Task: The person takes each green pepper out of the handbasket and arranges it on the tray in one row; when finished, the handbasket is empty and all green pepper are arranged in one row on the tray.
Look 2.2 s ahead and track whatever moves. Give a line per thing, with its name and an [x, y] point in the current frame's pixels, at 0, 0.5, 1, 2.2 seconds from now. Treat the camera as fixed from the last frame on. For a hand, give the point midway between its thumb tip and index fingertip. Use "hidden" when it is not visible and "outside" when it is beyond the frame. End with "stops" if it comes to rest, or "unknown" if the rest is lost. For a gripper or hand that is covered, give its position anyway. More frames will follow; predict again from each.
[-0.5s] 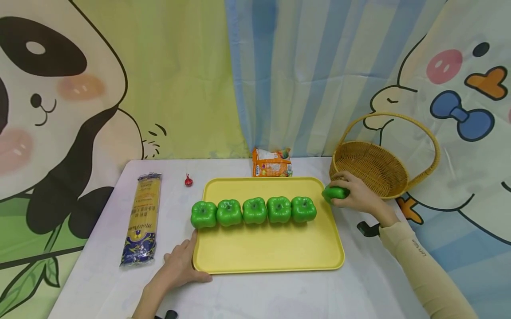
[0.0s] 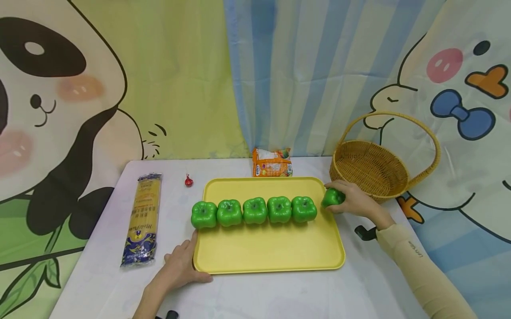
green bell pepper: [334, 198] [328, 205] stops

